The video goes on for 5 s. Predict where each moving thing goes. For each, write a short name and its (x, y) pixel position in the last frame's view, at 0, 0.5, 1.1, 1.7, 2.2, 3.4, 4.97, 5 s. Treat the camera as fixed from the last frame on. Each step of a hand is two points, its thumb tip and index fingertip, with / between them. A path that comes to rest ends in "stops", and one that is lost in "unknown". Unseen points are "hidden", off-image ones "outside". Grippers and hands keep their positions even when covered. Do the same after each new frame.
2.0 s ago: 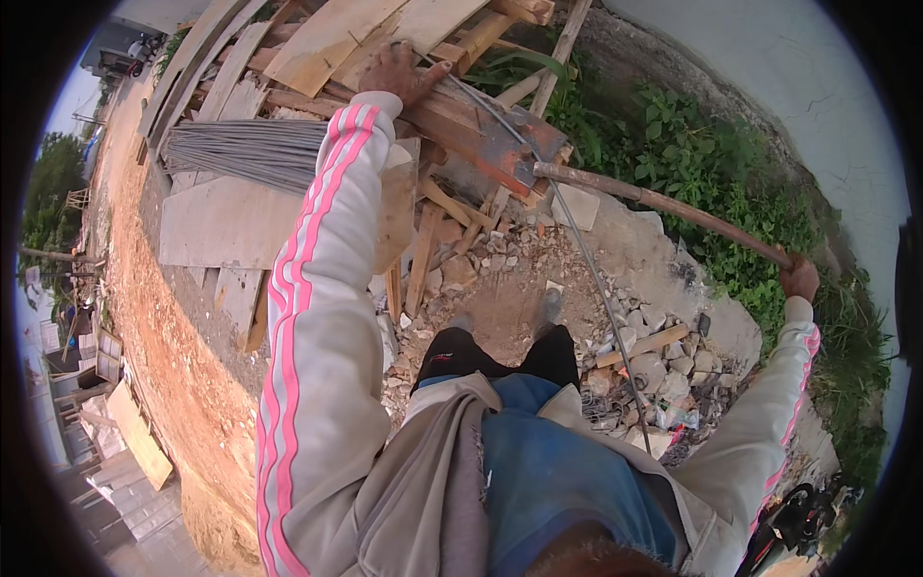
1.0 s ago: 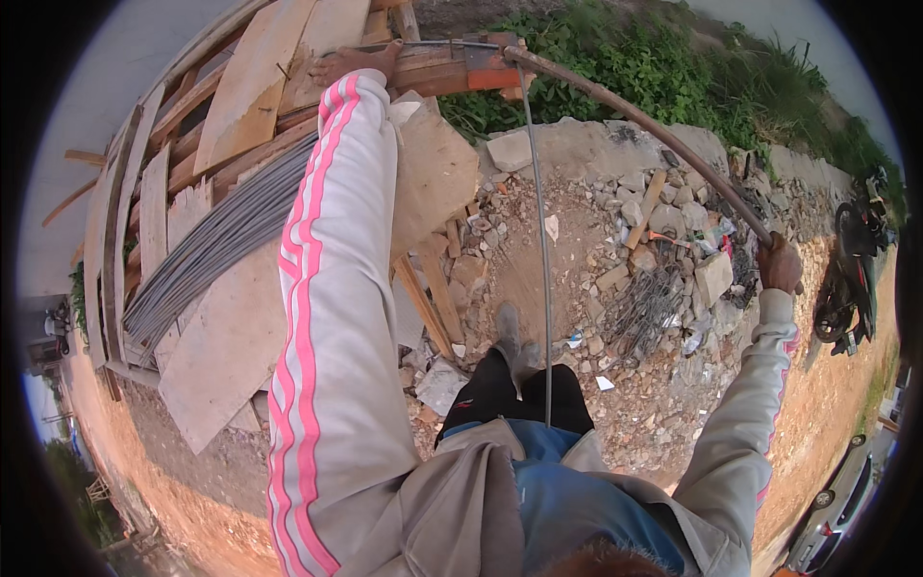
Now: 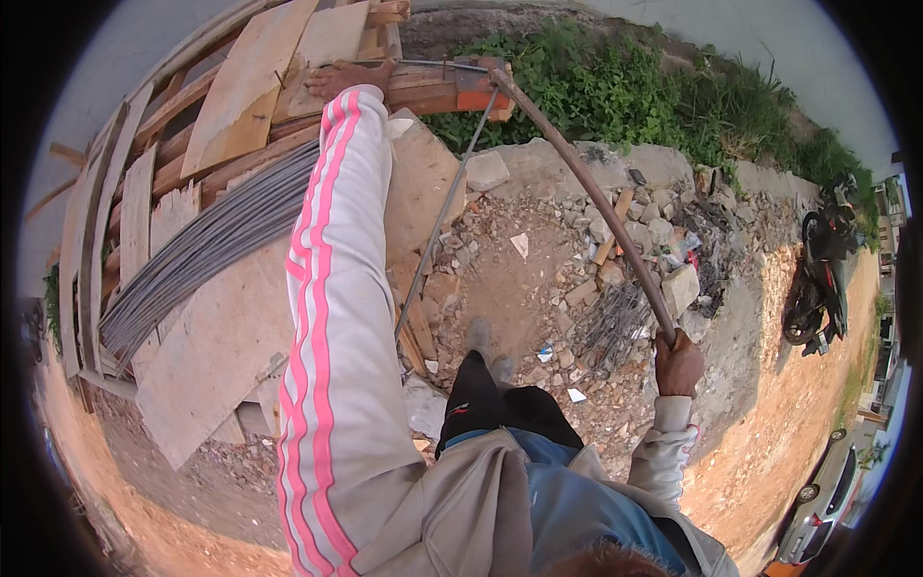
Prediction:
rusty rebar bending lever: (597, 196) (582, 169) (520, 198) (616, 145) (593, 78) (565, 85) (559, 59) (560, 58)
bent grey steel rod: (475, 140) (488, 133) (490, 121) (530, 61) (482, 64) (460, 77) (466, 92) (467, 93)
left hand: (390, 64)/(331, 63) (398, 67)/(350, 60) (389, 60)/(366, 56) (355, 75)/(342, 73) (391, 195)/(385, 188) (412, 236)/(403, 233) (442, 97)/(431, 99) (442, 97)/(431, 98)
right hand: (659, 335)/(668, 344) (614, 233)/(627, 231) (478, 239)/(466, 239) (585, 184)/(581, 193) (617, 124)/(632, 135) (604, 122)/(616, 133) (581, 41)/(587, 37) (579, 40)/(585, 36)

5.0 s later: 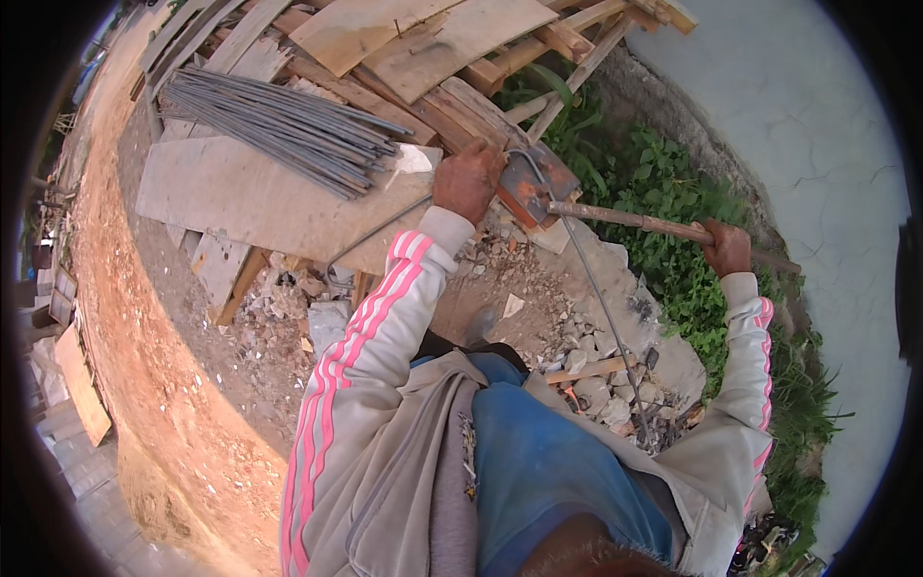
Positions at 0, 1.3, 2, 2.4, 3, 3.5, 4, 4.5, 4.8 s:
rusty rebar bending lever: (666, 226) (642, 332) (591, 369) (593, 368) (583, 369) (558, 383) (546, 394) (535, 391) (556, 375)
bent grey steel rod: (539, 176) (557, 220) (539, 220) (545, 143) (516, 194) (506, 201) (490, 210) (484, 211) (504, 195)
left hand: (503, 163)/(496, 154) (520, 146)/(517, 143) (533, 151)/(523, 142) (575, 268)/(575, 213) (366, 351)/(370, 300) (356, 319)/(363, 295) (349, 308)/(357, 287) (341, 302)/(347, 287) (342, 321)/(350, 302)
right hand: (700, 231)/(709, 233) (647, 423)/(653, 431) (558, 490)/(573, 494) (561, 493)/(566, 501) (548, 498)/(558, 506) (515, 500)/(519, 511) (499, 501)/(505, 512) (486, 498)/(493, 511) (498, 490)/(505, 505)

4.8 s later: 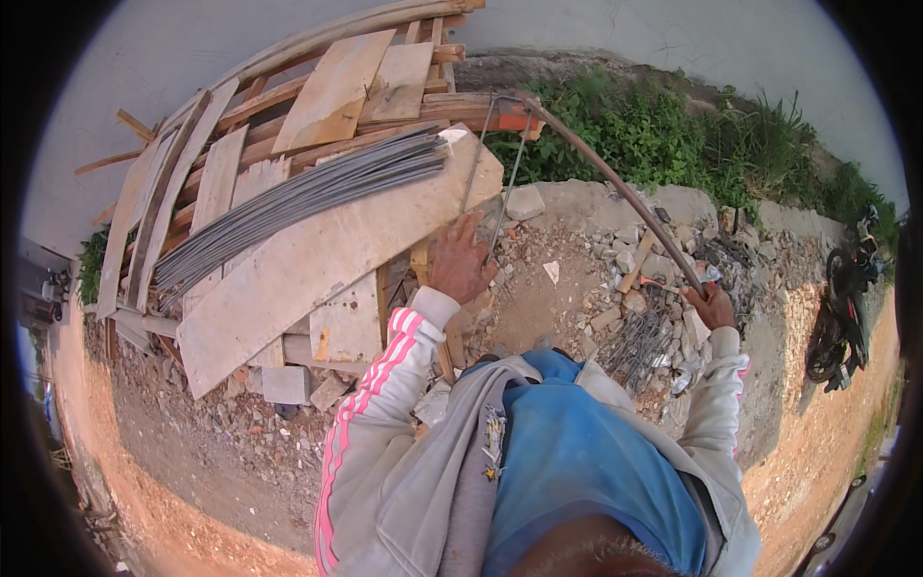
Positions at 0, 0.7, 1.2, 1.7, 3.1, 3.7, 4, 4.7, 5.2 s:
rusty rebar bending lever: (623, 188) (626, 118) (580, 22) outside outside outside outside outside (521, 31)
bent grey steel rod: (515, 100) (533, 126) (539, 86) (540, 3) (474, 14) (491, 9) outside outside (483, 87)
left hand: (490, 266)/(482, 253) (514, 212)/(495, 198) (528, 82)/(526, 71) outside outside/(451, 0) outside outside outside (525, 90)/(500, 72)
right hand: (684, 286)/(700, 300) (612, 213)/(617, 214) (555, 87)/(552, 80) outside outside/(413, 8) outside outside outside (554, 90)/(549, 86)

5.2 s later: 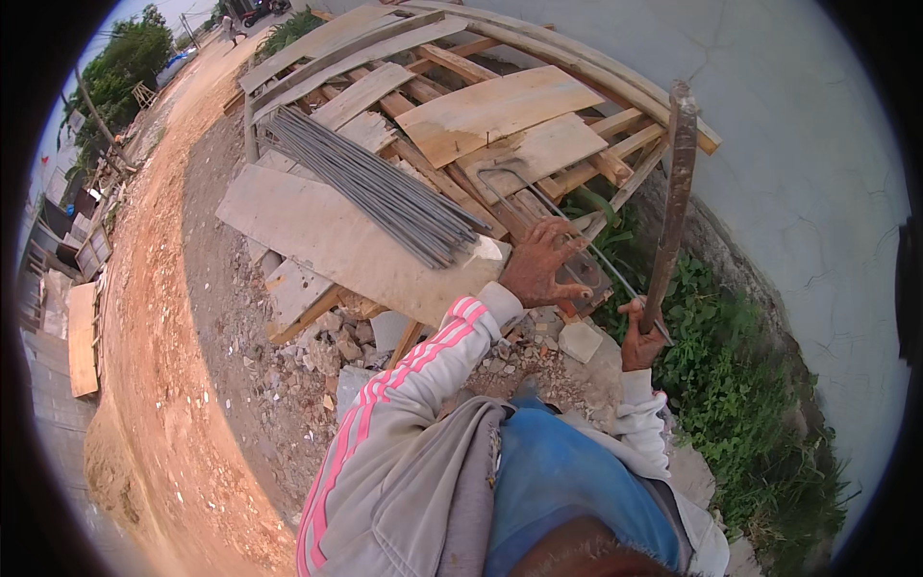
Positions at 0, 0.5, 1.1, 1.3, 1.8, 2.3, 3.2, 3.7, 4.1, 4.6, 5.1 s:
rusty rebar bending lever: (674, 216) (620, 236) (617, 354) (627, 386) (647, 370) (611, 375) (657, 326) (671, 359) (673, 324) stops
bent grey steel rod: (577, 235) (561, 226) (565, 233) (573, 239) (557, 221) (563, 224) (561, 222) (556, 240) (555, 240) stops
left hand: (587, 281)/(588, 240) (553, 202)/(533, 175) (554, 206)/(529, 171) (559, 212)/(534, 171) (556, 223)/(534, 172) (566, 223)/(539, 173) (551, 191)/(524, 164) (542, 190)/(512, 161) unknown
right hand: (633, 305)/(636, 296) (605, 315)/(606, 309) (599, 422)/(595, 435) (597, 456)/(593, 464) (600, 440)/(595, 449) (584, 462)/(572, 474) (631, 431)/(627, 445) (709, 396)/(719, 408) (722, 343)/(735, 347) (721, 326)/(737, 327) (716, 331)/(733, 334)

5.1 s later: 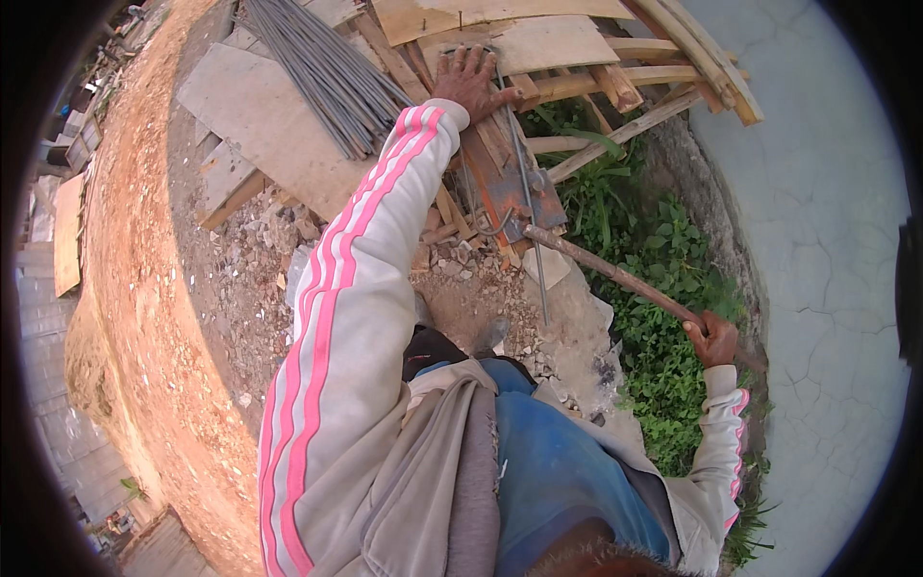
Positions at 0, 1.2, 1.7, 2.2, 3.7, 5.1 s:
rusty rebar bending lever: (635, 283) (607, 348) (590, 376) (575, 367) (510, 405) (470, 372)
bent grey steel rod: (516, 147) (530, 143) (533, 143) (527, 142) (515, 128) (514, 121)
right hand: (685, 323)/(704, 332) (631, 434)/(636, 445) (581, 463)/(582, 474) (570, 457)/(570, 466) (474, 465)/(474, 475) (415, 421)/(417, 437)

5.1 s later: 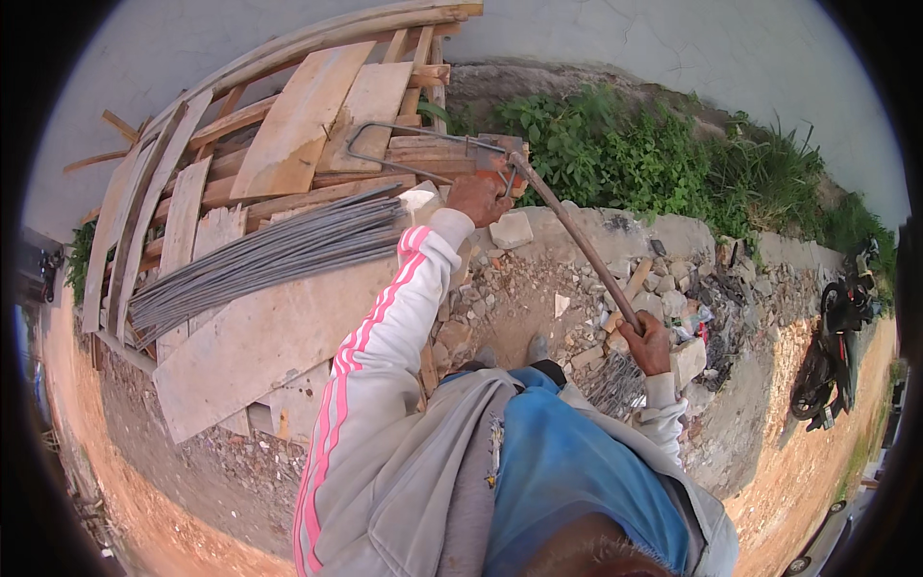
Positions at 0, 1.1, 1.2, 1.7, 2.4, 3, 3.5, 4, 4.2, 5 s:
rusty rebar bending lever: (596, 263) (588, 150) (593, 147) (653, 91) (553, 59) (562, 47) (571, 68) (489, 122) stops
bent grey steel rod: (433, 134) (537, 104) (537, 102) (561, 128) (520, 138) (559, 138) (485, 83) (495, 217) (488, 226) (489, 208)
left hand: (509, 202)/(496, 200) (468, 110)/(462, 103) (474, 108)/(468, 101) (534, 62)/(516, 62) (468, 101)/(463, 99) (477, 94)/(476, 90) (482, 103)/(476, 99) (460, 156)/(460, 162) (447, 171)/(435, 176) (499, 207)/(450, 167)
right hand: (622, 325)/(635, 332) (562, 159)/(552, 161) (566, 156)/(555, 158) (614, 121)/(594, 112) (541, 110)/(544, 94) (545, 106)/(531, 109) (570, 117)/(561, 120) (522, 156)/(515, 151) (516, 162)/(509, 160) (518, 167)/(512, 162)

